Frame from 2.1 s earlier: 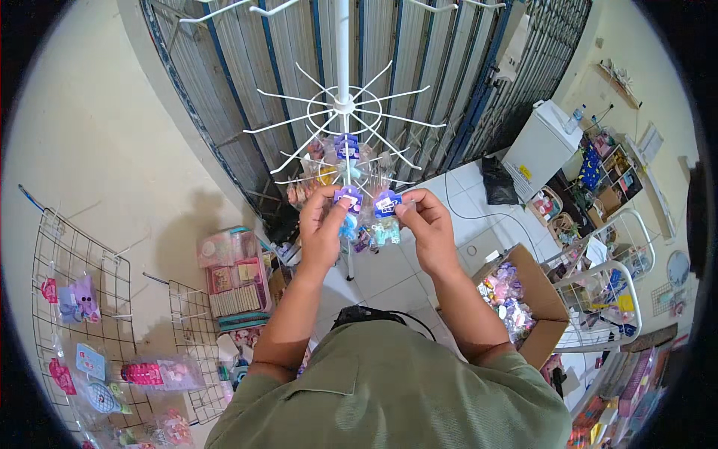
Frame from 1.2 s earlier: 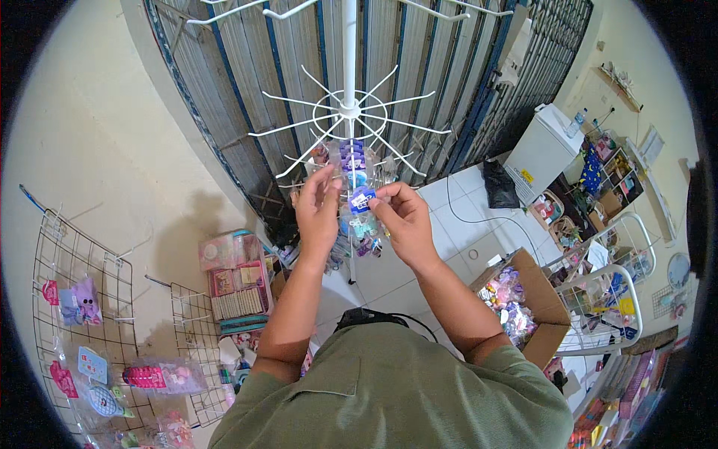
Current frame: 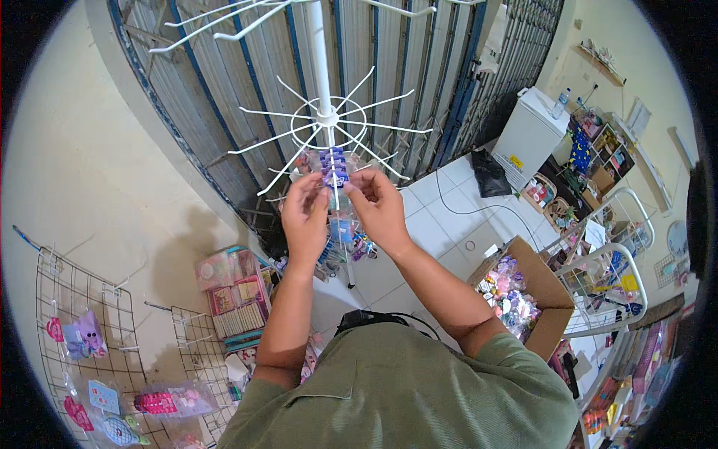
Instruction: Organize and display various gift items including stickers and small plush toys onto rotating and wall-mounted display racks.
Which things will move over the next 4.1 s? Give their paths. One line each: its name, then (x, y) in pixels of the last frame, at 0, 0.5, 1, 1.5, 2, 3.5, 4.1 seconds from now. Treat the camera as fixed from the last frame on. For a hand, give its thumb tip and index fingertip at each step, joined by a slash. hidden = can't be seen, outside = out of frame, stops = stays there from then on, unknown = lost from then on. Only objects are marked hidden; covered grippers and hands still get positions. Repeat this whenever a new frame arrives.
purple-header packet with pale pink items: hidden hidden hidden hidden hidden (513, 281) (504, 317)
left hand: (326, 189)/(320, 177) (346, 261)/(347, 256) (432, 300)/(433, 296) (474, 309)/(475, 306) (486, 312)/(487, 308) (484, 299)/(487, 299) (482, 288)/(493, 298)
right hand: (351, 188)/(355, 183) (396, 277)/(399, 268) (454, 318)/(456, 313) (511, 320)/(513, 317) (513, 317)/(518, 314) (520, 285)/(518, 288) (511, 314)/(507, 317)

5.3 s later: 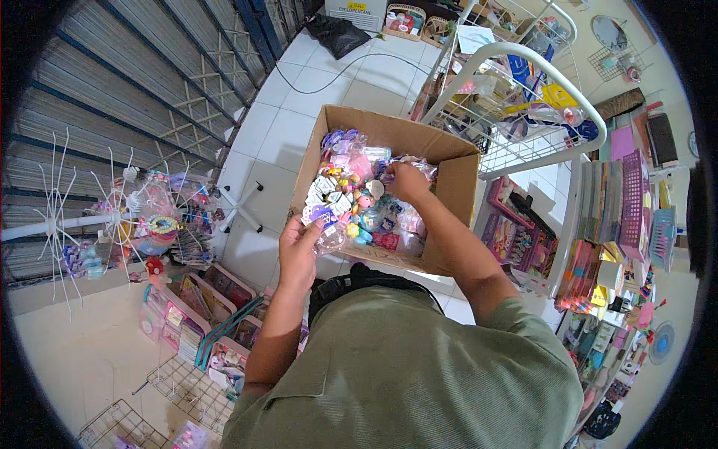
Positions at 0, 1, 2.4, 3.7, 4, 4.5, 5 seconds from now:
clear packet with white dotted header: (317, 228) (303, 224) (172, 313) (168, 296) (168, 295) (168, 296) (158, 281)
purple-header packet with pale pink items: (328, 226) (311, 227) (170, 322) (165, 302) (166, 301) (166, 302) (151, 281)
purple-header packet with pale blue items: (387, 180) (366, 183) (69, 309) (64, 303) (60, 282) (52, 275) (52, 275)
left hand: (318, 220)/(320, 213) (297, 221)/(301, 215) (169, 312)/(169, 307) (166, 295)/(167, 292) (166, 293)/(168, 291) (167, 295)/(168, 293) (153, 280)/(156, 275)
right hand: (388, 182)/(392, 171) (379, 177)/(375, 172) (109, 211)/(109, 207) (111, 224)/(107, 217) (98, 211)/(96, 206) (104, 204)/(100, 190) (164, 269)/(160, 261)

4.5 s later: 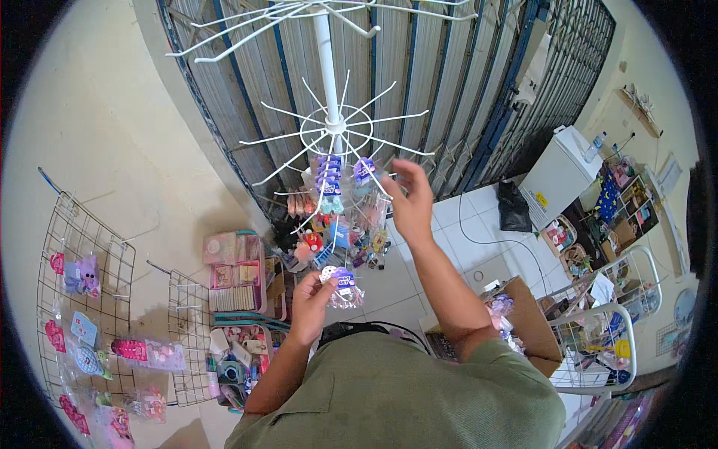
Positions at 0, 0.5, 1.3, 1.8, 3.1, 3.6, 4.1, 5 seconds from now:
clear packet with white dotted header: (332, 281) (351, 268) (348, 272) (347, 271) (386, 242) (393, 214) (397, 209) (380, 185)
purple-header packet with pale pink items: (346, 287) (369, 268) (394, 218) (387, 218) (370, 173) stops
left hand: (334, 279)/(334, 279) (350, 263)/(353, 262) (343, 266)/(349, 262) (342, 266)/(348, 263) (374, 249)/(374, 243) (382, 221)/(383, 217) (388, 214)/(389, 213) (328, 223)/(325, 220)
right hand: (385, 181)/(392, 170) (367, 268)/(367, 259) (396, 204)/(391, 208) (390, 206)/(386, 210) (396, 236)/(393, 233) (403, 200)/(399, 200) (409, 194)/(406, 193) (393, 158)/(388, 152)

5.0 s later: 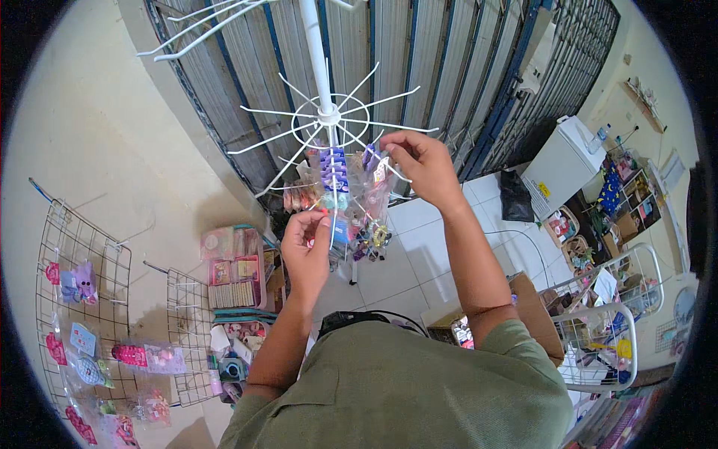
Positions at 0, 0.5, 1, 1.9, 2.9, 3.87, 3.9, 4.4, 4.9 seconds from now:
clear packet with white dotted header: (379, 180) (378, 186) (378, 186) (378, 186) (369, 177) stops
left hand: (325, 221)/(322, 217) (332, 211)/(322, 200) (329, 210)/(323, 203) (330, 210)/(323, 201) (328, 213)/(312, 197) (325, 201)/(320, 181) (324, 200)/(319, 181) (313, 196)/(314, 174) (327, 205)/(314, 177)
right hand: (393, 150)/(388, 143) (370, 152)/(366, 145) (361, 142)/(362, 136) (375, 153)/(368, 142) (380, 162)/(372, 145) (380, 162)/(363, 157) (380, 162)/(362, 156) (376, 161)/(359, 155) (387, 165)/(368, 145)

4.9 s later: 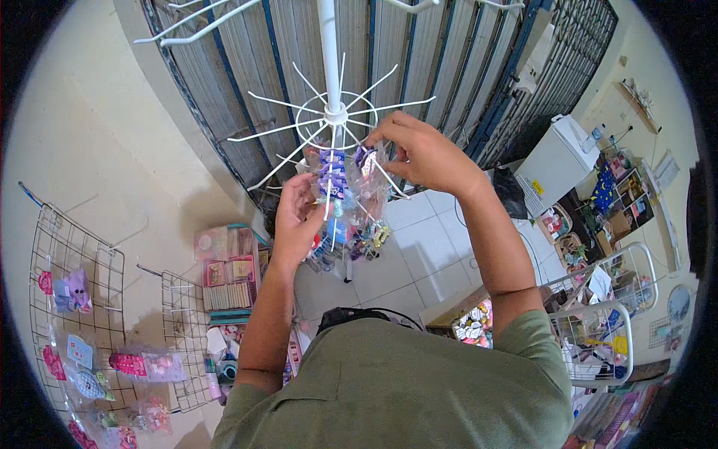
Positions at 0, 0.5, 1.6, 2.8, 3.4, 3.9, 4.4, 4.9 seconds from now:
left hand: (329, 206)/(315, 177) (334, 206)/(316, 178) (316, 204)/(317, 186) (325, 207)/(313, 178) (317, 207)/(300, 184) (323, 192)/(310, 177) (325, 189)/(315, 174) (325, 193)/(316, 173)
right hand: (392, 166)/(373, 145) (384, 172)/(380, 148) (374, 188)/(368, 167) (382, 187)/(376, 177) (385, 179)/(389, 162) (394, 180)/(401, 166) (406, 199)/(410, 186) (351, 211)/(347, 177)

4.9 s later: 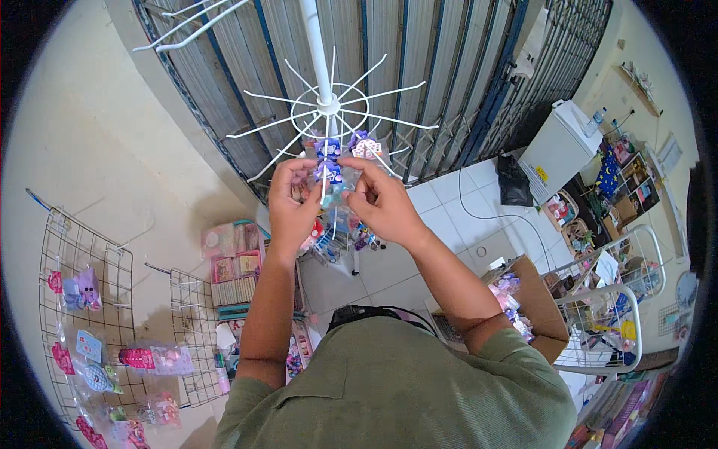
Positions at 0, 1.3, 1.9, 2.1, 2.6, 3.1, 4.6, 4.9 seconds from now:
left hand: (323, 181)/(313, 163) (324, 196)/(317, 174) (331, 249)/(326, 240) (367, 277)/(366, 268) (443, 330)/(447, 322) (470, 333)/(471, 326) (475, 319)/(473, 316) (470, 316)/(470, 313)
right hand: (348, 197)/(344, 165) (354, 197)/(345, 170) (386, 252)/(381, 236) (411, 291)/(410, 280) (459, 349)/(464, 342) (494, 347)/(503, 338) (508, 334)/(513, 329) (508, 344)/(510, 339)

